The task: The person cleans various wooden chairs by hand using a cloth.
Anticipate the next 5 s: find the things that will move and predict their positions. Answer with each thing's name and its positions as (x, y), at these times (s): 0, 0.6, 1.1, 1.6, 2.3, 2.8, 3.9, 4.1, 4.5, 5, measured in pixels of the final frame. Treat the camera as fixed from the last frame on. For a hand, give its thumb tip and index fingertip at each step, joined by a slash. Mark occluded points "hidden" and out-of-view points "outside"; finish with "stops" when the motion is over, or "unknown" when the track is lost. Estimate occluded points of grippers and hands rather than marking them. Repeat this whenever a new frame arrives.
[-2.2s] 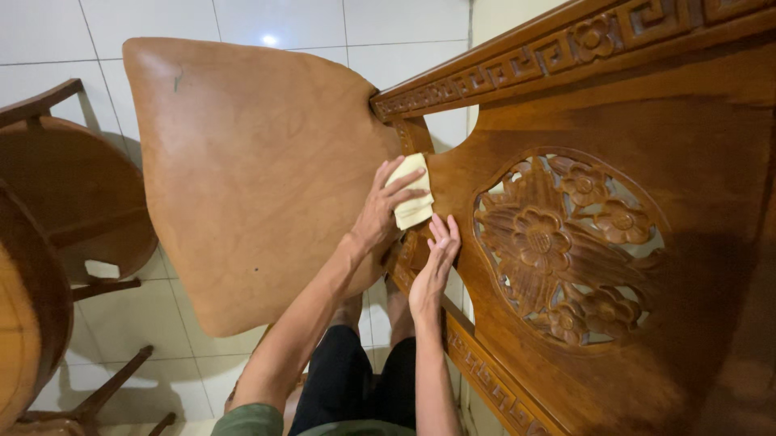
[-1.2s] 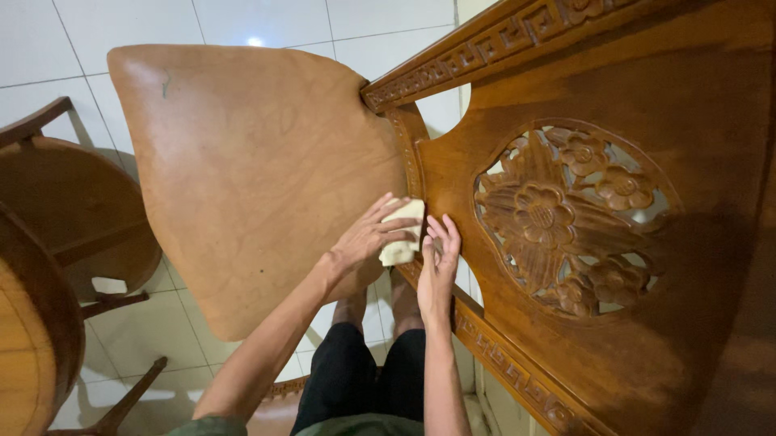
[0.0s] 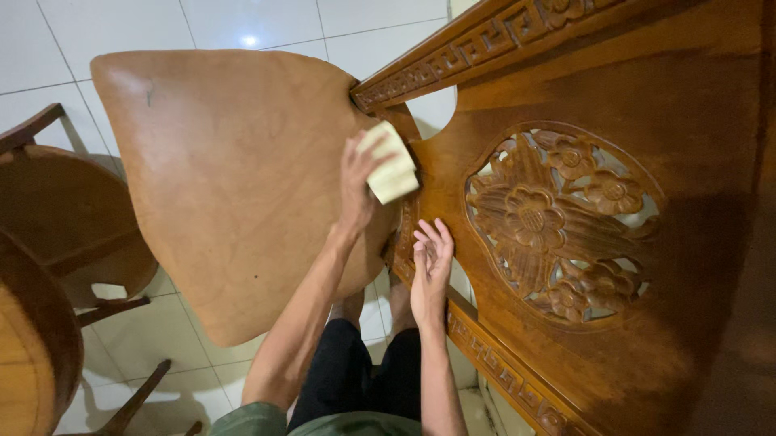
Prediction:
folded pale yellow cloth: (388, 162) (399, 168) (408, 236) (407, 286) (459, 296) (637, 171) (672, 189) (706, 256) (624, 123) (678, 89)
left hand: (390, 175)/(395, 154) (382, 183)/(390, 150) (389, 252)/(405, 220) (396, 298)/(407, 272) (453, 300)/(456, 264) (642, 185)/(659, 96) (599, 227)/(551, 183) (682, 338)/(625, 185) (588, 169)/(657, 54) (652, 116)/(697, 12)
right hand: (421, 243)/(438, 220) (426, 245)/(440, 221) (439, 261)/(440, 237) (456, 329)/(453, 302) outside outside outside outside outside outside

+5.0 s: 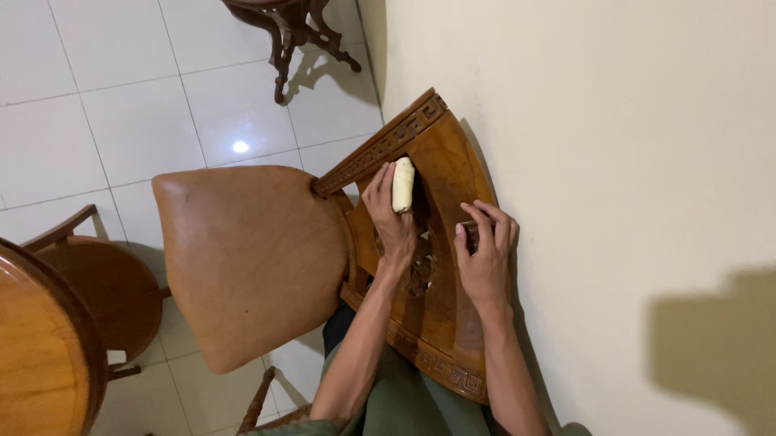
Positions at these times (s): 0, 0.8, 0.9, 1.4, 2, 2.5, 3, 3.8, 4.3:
left hand: (405, 194)/(392, 165) (415, 208)/(412, 179) (399, 197)/(397, 172) (409, 199)/(407, 166) (402, 199)/(396, 166) (413, 195)/(401, 160) (410, 201)/(408, 164) (410, 201)/(407, 169) (411, 202)/(409, 171)
right hand: (458, 228)/(464, 206) (459, 227)/(464, 206) (460, 232)/(468, 208) (453, 258)/(473, 224) (454, 259)/(471, 225) (454, 257)/(470, 223) (454, 260)/(468, 225) (460, 281)/(475, 250) (460, 282)/(475, 249)

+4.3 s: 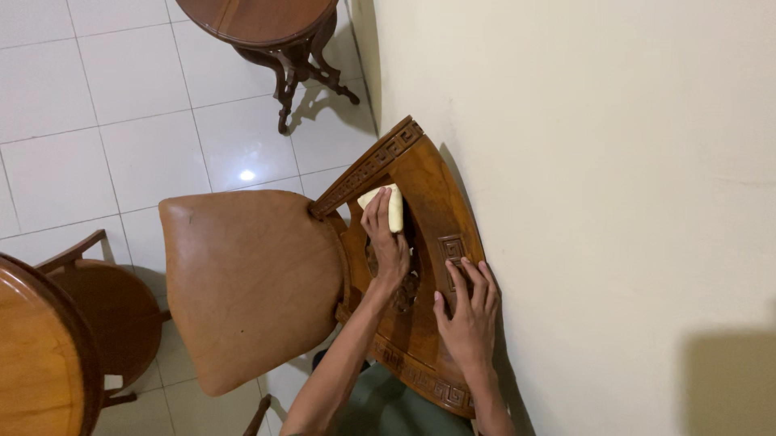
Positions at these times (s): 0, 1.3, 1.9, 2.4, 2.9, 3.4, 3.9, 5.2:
folded pale yellow cloth: (386, 206) (399, 235) (411, 266) (417, 294) (417, 338) (411, 320) (418, 354) (395, 348)
left hand: (393, 220)/(389, 190) (407, 247)/(409, 223) (415, 284)/(422, 256) (417, 312)/(430, 288) (411, 357)/(434, 335) (402, 333)/(421, 312) (410, 372)/(437, 350) (390, 353)/(404, 334)
right hand: (438, 294)/(451, 262) (445, 332)/(466, 302) (455, 331)/(464, 306) (459, 332)/(465, 309) (459, 333)/(466, 310) (471, 371)/(487, 351) (471, 373)/(484, 356) (465, 373)/(481, 354)

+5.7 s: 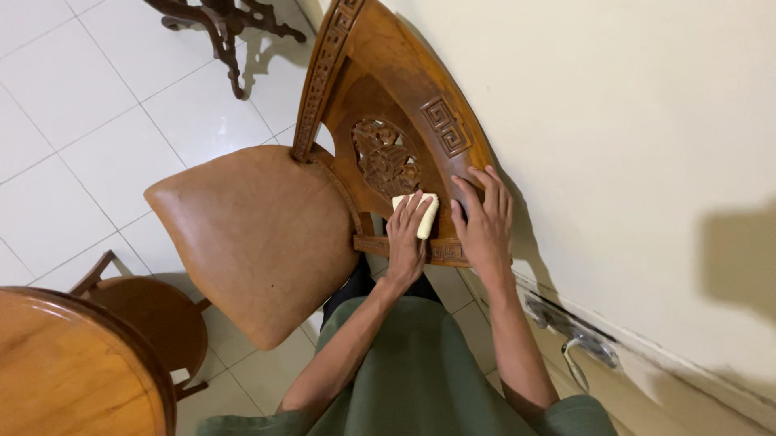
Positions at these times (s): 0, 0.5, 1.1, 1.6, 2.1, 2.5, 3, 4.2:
folded pale yellow cloth: (418, 213) (413, 223) (415, 142) (432, 172) (414, 129) (433, 164) (361, 117) (367, 104)
left hand: (420, 233)/(430, 199) (410, 244)/(426, 214) (415, 163)/(410, 124) (430, 192)/(445, 161) (421, 144)/(432, 110) (431, 187)/(454, 155) (362, 137)/(342, 103) (380, 126)/(369, 82)
right hand: (455, 203)/(458, 178) (450, 202)/(455, 176) (466, 165)/(468, 136) (468, 165)/(470, 141) (470, 165)/(468, 138) (477, 167)/(473, 139) (446, 158)/(446, 132) (437, 152)/(440, 124)

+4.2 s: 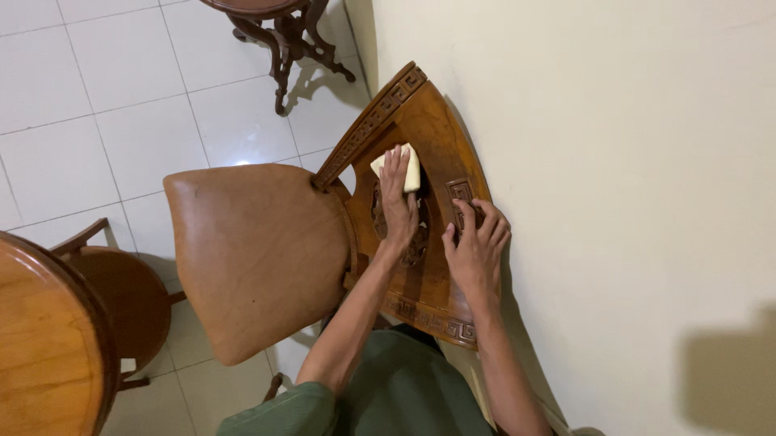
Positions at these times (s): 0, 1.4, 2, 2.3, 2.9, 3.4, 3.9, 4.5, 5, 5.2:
folded pale yellow cloth: (400, 167) (424, 260) (410, 225) (411, 239) (413, 233) (410, 258) (410, 255) (406, 248) (410, 258) (413, 251)
left hand: (405, 188)/(407, 150) (408, 281)/(437, 258) (409, 245)/(419, 211) (406, 259)/(421, 230) (411, 250)/(427, 221) (396, 274)/(422, 251) (408, 271)/(421, 244) (399, 267)/(411, 235) (407, 272)/(417, 243) (409, 271)/(420, 238)
right hand: (451, 228)/(461, 204) (455, 244)/(461, 211) stops

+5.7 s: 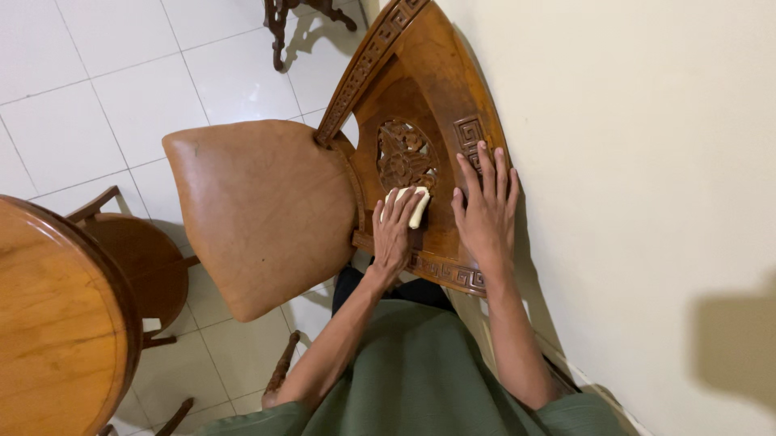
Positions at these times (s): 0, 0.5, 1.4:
left hand: (400, 224)/(418, 193) (407, 211)/(419, 179) (417, 209)/(419, 175)

